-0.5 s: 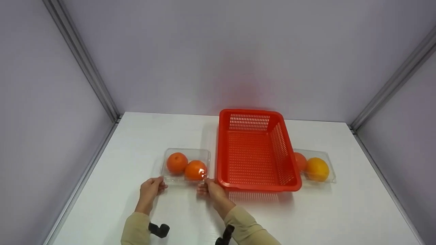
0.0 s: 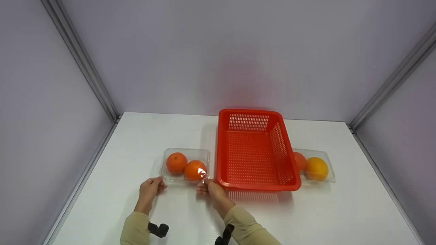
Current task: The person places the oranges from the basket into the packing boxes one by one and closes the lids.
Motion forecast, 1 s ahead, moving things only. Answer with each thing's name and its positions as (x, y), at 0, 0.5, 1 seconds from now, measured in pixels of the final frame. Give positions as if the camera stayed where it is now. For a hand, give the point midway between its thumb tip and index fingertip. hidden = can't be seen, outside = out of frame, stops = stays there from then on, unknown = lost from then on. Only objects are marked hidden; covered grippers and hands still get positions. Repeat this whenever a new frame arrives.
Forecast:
left hand: (164, 178) (164, 177) (157, 173)
right hand: (203, 179) (205, 178) (202, 191)

